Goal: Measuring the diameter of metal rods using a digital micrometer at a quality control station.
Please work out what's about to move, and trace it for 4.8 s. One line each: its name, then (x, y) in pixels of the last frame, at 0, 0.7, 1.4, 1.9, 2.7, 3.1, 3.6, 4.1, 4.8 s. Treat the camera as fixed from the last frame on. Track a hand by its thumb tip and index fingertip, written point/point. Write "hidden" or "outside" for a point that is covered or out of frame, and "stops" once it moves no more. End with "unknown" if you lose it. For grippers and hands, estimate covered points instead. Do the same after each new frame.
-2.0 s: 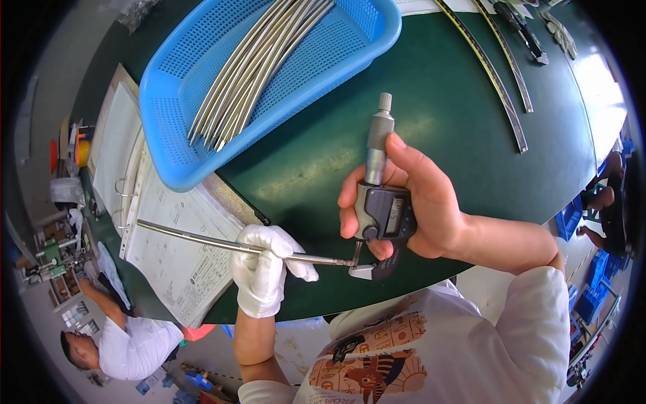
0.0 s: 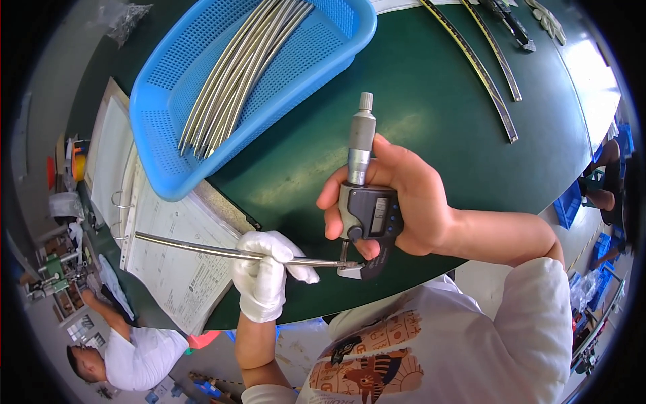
digital micrometer: (365, 202) (369, 193) (400, 171) (401, 169) (387, 177) (370, 195) (375, 197) (375, 190) (377, 186)
steel rod: (245, 256) (248, 248) (258, 202) (262, 199) (244, 197) (232, 202) (251, 247) (259, 257) (265, 251)
left hand: (275, 252)/(281, 255) (282, 252)/(295, 250) (320, 221)/(328, 219) (320, 217)/(328, 214) (288, 202)/(297, 205) (274, 198)/(287, 199) (318, 237)/(335, 228) (311, 239)/(340, 231) (311, 233)/(338, 229)
right hand: (379, 135)/(330, 204) (380, 126)/(336, 201) (408, 103)/(373, 159) (408, 100)/(369, 158) (386, 125)/(361, 167) (359, 214)/(354, 191) (374, 216)/(363, 193) (373, 213)/(364, 188) (378, 202)/(368, 175)

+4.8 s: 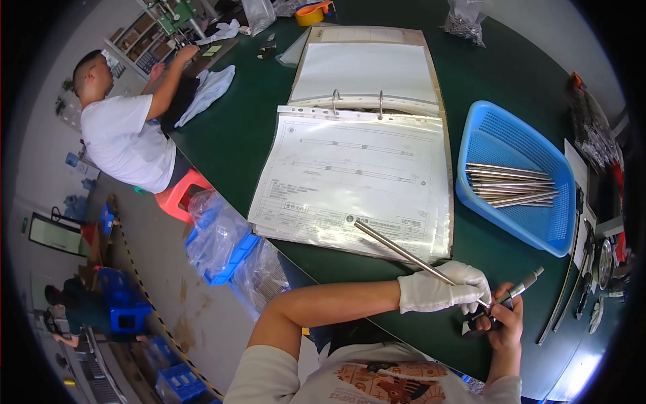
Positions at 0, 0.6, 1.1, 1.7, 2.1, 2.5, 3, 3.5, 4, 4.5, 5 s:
digital micrometer: (501, 302) (503, 302) (500, 304) (497, 304) (493, 303) (488, 302) stops
steel rod: (426, 267) (429, 264) (438, 245) (530, 189) (511, 185) hidden hidden hidden hidden hidden hidden
bunch of steel rods: (512, 186) (512, 186) (512, 186) (512, 186) (512, 186) (512, 186) (512, 188) (508, 188) (512, 190) (503, 188) (498, 183)
left hand: (483, 291)/(483, 302) (484, 292)/(482, 300) (489, 283)/(484, 292) (527, 201)/(511, 207) (507, 196)/(495, 195) (507, 197)/(491, 193) (505, 176)/(486, 157) (497, 181)/(483, 168) (499, 188)/(491, 171) (503, 165)/(485, 171) (502, 141)/(487, 165)
right hand: (496, 309)/(500, 294) (498, 305)/(501, 291) (488, 311)/(496, 296) (486, 307)/(495, 294) (477, 307)/(484, 297) (472, 306)/(477, 297) stops

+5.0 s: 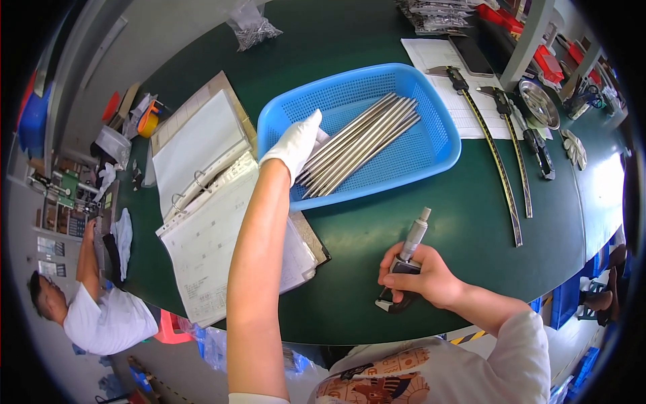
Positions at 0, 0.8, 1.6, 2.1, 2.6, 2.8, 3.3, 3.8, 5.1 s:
steel rod: hidden hidden hidden hidden hidden hidden (203, 194) (310, 287) (308, 283)
steel rod: hidden hidden hidden hidden hidden hidden (204, 202) (303, 292) (297, 296)
left hand: (322, 112)/(330, 141) (350, 166)/(339, 143) (345, 140)/(328, 126) (368, 165)/(355, 157) (363, 163)/(353, 157) (362, 158)/(352, 154) (188, 188)/(203, 187) (286, 288)/(299, 285) (288, 280)/(304, 272)

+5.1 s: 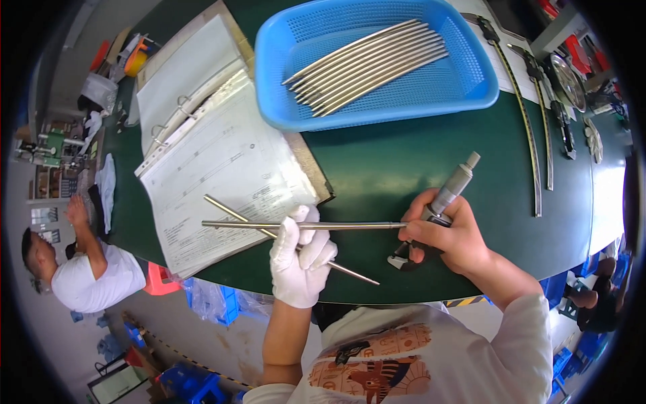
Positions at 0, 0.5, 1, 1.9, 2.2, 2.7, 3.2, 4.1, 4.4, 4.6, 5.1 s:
digital micrometer: (432, 216) (430, 217) (437, 211) (427, 223) (423, 228) (438, 214) (433, 215) (428, 218) stops
steel rod: (305, 225) (313, 227) (319, 239) (301, 228) (300, 215) (303, 234) (308, 238) stops
left hand: (280, 222)/(300, 212) (281, 221)/(300, 213) (291, 245)/(309, 241) (281, 223)/(310, 216) (291, 216)/(319, 218) (277, 228)/(302, 226) (278, 228)/(303, 230) (286, 228)/(308, 231) stops
right hand: (410, 226)/(412, 220) (407, 237)/(408, 224) (417, 217)/(412, 219) (403, 247)/(405, 235) (400, 256)/(403, 241) (437, 195)/(417, 214) (452, 169)/(408, 208) (445, 172)/(402, 215) stops

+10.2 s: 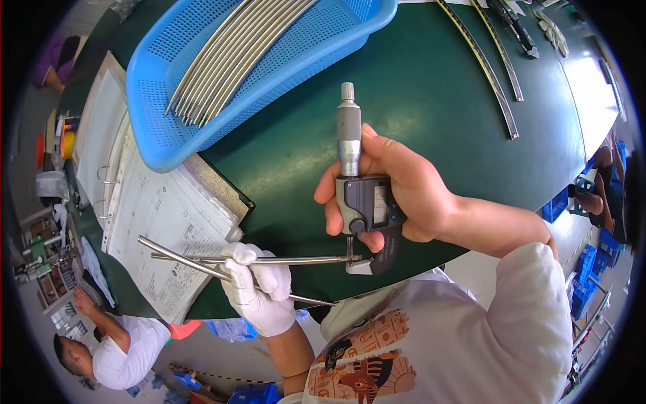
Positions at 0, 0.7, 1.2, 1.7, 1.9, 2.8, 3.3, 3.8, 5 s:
steel rod: (254, 261) (254, 261) (253, 263) (257, 260) (257, 260) (261, 254) (223, 150) (229, 91) (229, 91)
steel rod: (233, 280) (233, 280) (232, 282) (234, 279) (234, 278) (228, 277) (171, 140) (135, 131) (254, 281)
left hand: (223, 264)/(247, 258) (222, 266)/(247, 259) (221, 266)/(247, 259) (225, 264)/(251, 259) (225, 263)/(251, 259) (226, 260)/(250, 252) (184, 134)/(207, 168) (142, 95)/(160, 124) (273, 259)/(284, 252)
right hand: (365, 128)/(327, 198) (361, 125)/(327, 205) (357, 125)/(327, 208) (361, 125)/(327, 206) (358, 123)/(330, 208) (355, 159)/(332, 215) (356, 202)/(341, 213) (356, 199)/(340, 206) (341, 237)/(338, 215)

